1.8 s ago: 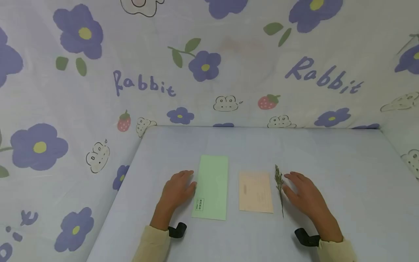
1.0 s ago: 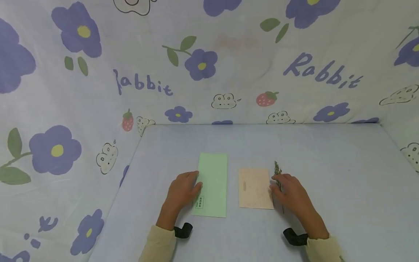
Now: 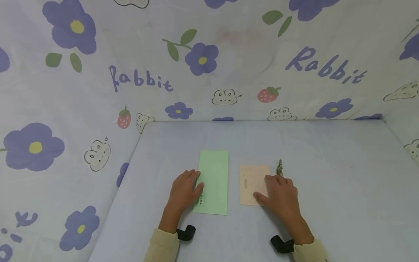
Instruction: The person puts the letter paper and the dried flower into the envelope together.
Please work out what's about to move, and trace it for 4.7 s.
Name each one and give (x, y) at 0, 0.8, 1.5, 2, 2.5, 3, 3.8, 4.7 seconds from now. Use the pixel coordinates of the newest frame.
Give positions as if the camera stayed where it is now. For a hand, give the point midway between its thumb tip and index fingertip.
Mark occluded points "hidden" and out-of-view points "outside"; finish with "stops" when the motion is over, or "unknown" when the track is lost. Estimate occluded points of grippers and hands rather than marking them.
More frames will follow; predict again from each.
left hand: (205, 173) (205, 174) (214, 173) (218, 173) (222, 172) (222, 173) (215, 172) (213, 178)

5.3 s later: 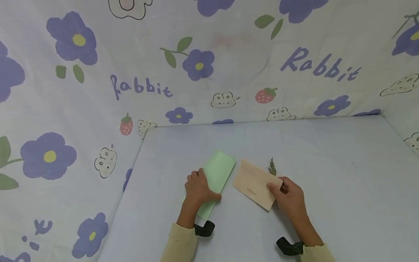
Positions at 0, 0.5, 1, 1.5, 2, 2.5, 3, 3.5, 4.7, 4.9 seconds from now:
peach letter paper: (259, 185) (261, 179) (262, 182) (262, 175) (266, 171) (268, 168) (268, 166) (267, 166) (265, 171) (264, 170)
right hand: (267, 178) (271, 174) (274, 173) (272, 174) (275, 174) (279, 171) (278, 166) (277, 164) stops

